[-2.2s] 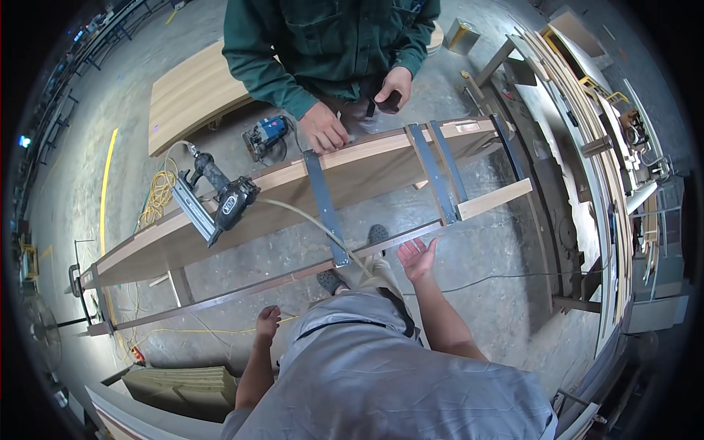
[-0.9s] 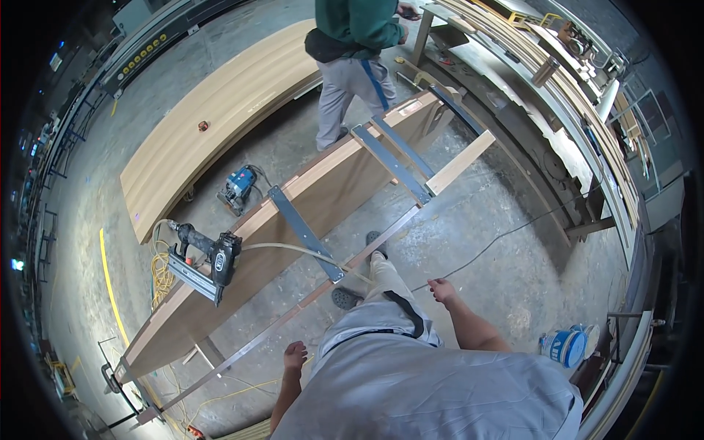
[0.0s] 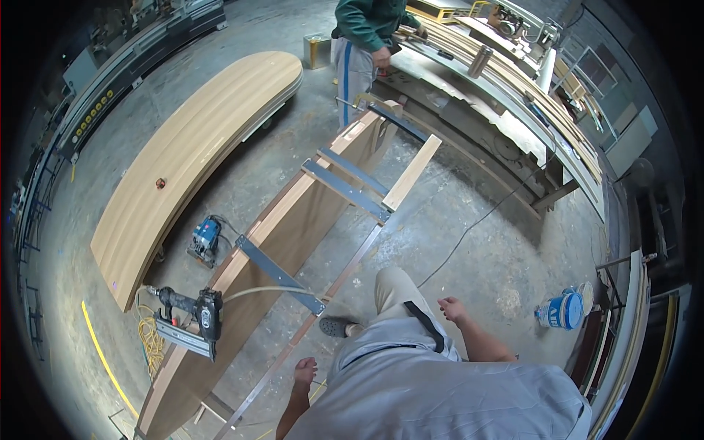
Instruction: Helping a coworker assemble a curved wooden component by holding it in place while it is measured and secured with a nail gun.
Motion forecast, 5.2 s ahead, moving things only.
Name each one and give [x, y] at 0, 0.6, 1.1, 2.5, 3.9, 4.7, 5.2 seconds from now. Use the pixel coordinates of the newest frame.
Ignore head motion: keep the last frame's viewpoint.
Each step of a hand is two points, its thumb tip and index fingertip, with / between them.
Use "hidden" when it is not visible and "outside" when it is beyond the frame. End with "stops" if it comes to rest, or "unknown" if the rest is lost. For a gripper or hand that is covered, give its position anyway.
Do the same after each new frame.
left hand: [313, 358]/[313, 359] [318, 353]/[319, 353] [374, 322]/[374, 325] [404, 263]/[398, 264] [601, 226]/[599, 227] [616, 241]/[614, 241] [639, 268]/[639, 269]
right hand: [437, 300]/[439, 303] [437, 284]/[437, 288] [427, 223]/[424, 229] [517, 285]/[511, 287] [556, 286]/[554, 286] [625, 287]/[623, 287] [645, 287]/[644, 289]

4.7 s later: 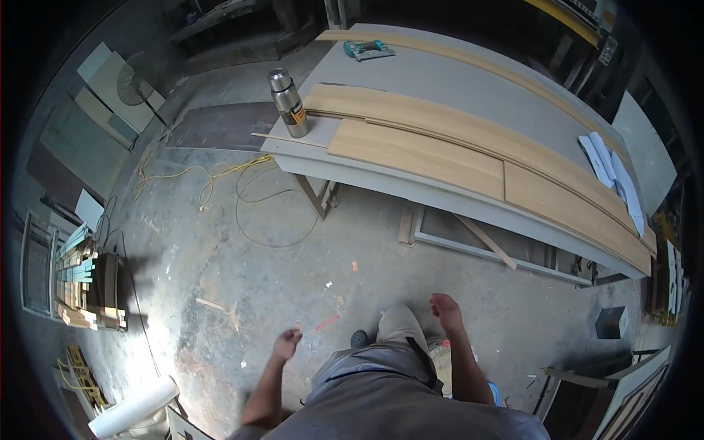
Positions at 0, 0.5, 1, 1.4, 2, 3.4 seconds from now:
steel L-shaped try square: hidden [359, 74] [345, 79] [344, 83] [346, 80] outside
left hand: [301, 333]/[301, 330] [342, 171]/[340, 163] [341, 159]/[343, 156] [342, 167]/[345, 167] [340, 167]/[342, 165] [379, 252]/[383, 253]
right hand: [437, 300]/[434, 299] [409, 136]/[410, 133] [372, 93]/[374, 88] [374, 93]/[376, 91] [375, 90]/[377, 87] outside/[425, 439]

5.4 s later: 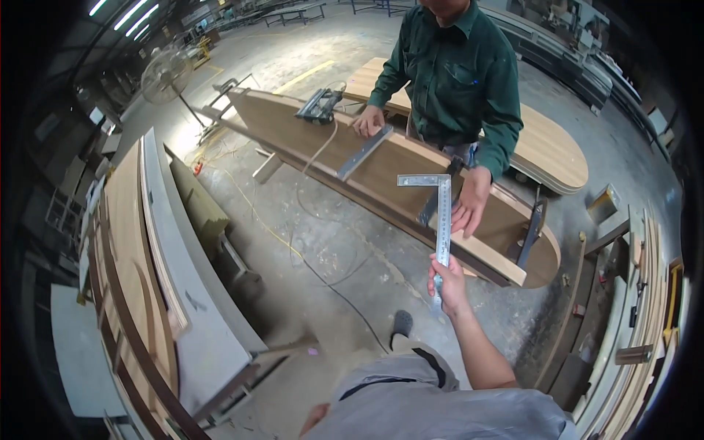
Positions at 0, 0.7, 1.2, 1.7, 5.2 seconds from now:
steel L-shaped try square: [443, 217] [390, 153] stops
left hand: [326, 405]/[325, 403] [319, 195]/[318, 195] [355, 177]/[354, 175] [354, 182]/[356, 176] unknown
right hand: [436, 261]/[434, 258] [463, 177]/[447, 185] [463, 259]/[452, 265] [468, 271]/[458, 272] [474, 259]/[472, 271]

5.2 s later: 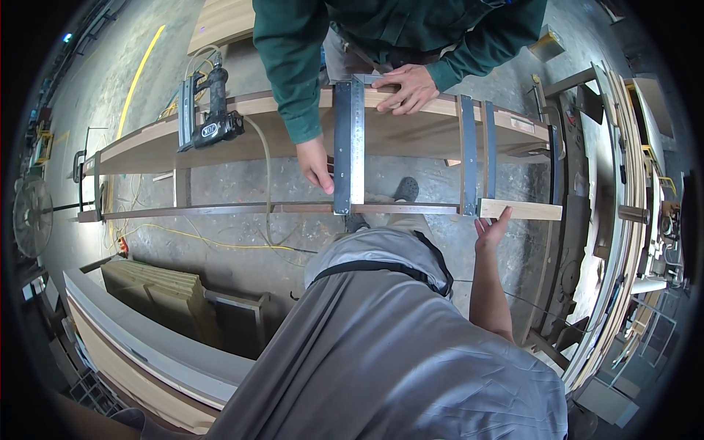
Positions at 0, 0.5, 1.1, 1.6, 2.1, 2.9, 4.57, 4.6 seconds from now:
black pneumatic nail gun: [209, 114] [209, 114] [209, 114] [202, 121] [151, 220] [391, 312] [342, 187] [342, 187]
right hand: [511, 210]/[502, 208] [509, 210]/[499, 209] [465, 256]/[464, 256] [390, 264]/[402, 258] [237, 287]/[217, 264] [387, 343]/[414, 322] [408, 219]/[401, 222] [414, 216]/[405, 218]

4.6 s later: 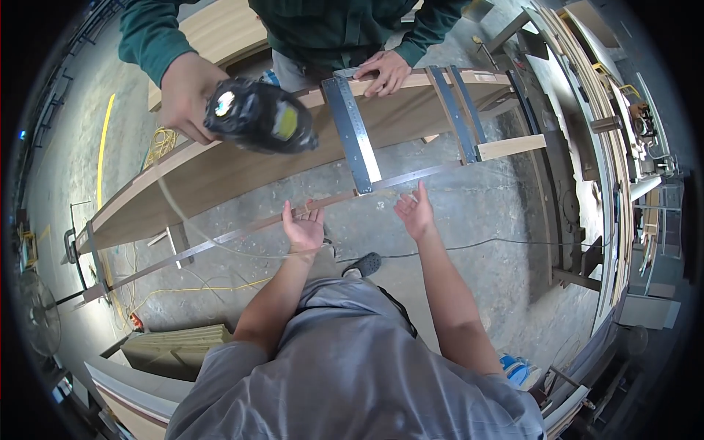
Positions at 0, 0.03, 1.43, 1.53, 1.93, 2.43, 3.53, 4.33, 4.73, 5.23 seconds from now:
left hand: [286, 203]/[298, 203] [286, 203]/[299, 202] [286, 203]/[299, 206] [285, 203]/[299, 206] [285, 203]/[299, 205] [284, 203]/[300, 201] [282, 202]/[300, 201] [265, 221]/[285, 207] [337, 235]/[344, 228] [412, 174]/[407, 179]
right hand: [421, 186]/[412, 195] [425, 182]/[414, 191] [431, 170]/[406, 176] [431, 170]/[406, 176] [430, 169]/[405, 175] [431, 172]/[408, 178] [431, 245]/[420, 247] [494, 165]/[468, 158] [491, 158]/[467, 154] [500, 156]/[472, 155]

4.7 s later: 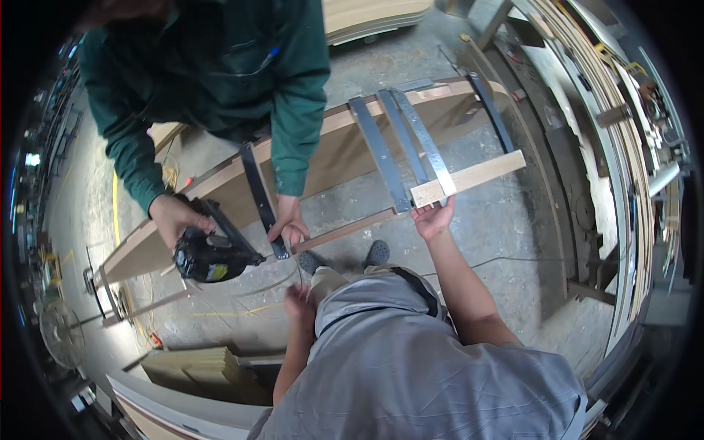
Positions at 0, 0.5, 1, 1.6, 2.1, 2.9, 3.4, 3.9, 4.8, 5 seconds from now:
steel L-shaped try square: [424, 134] [424, 134] [425, 143] [406, 133] [391, 221] [374, 171] [377, 171] [375, 171] [373, 169] [380, 186]
left hand: [292, 283]/[300, 276] [349, 229]/[358, 227] [344, 224]/[358, 222] [366, 243]/[364, 239] [384, 271]/[370, 236] [395, 223]/[383, 194] [393, 227]/[390, 204] [390, 228]/[388, 206] [385, 228]/[387, 205] [384, 228]/[386, 205]
right hand: [458, 194]/[432, 190] [467, 192]/[438, 191] [458, 195]/[460, 193] [458, 164]/[456, 143] [421, 190]/[408, 176] [422, 233]/[422, 224] [420, 202]/[420, 193] [407, 196]/[406, 183] stops

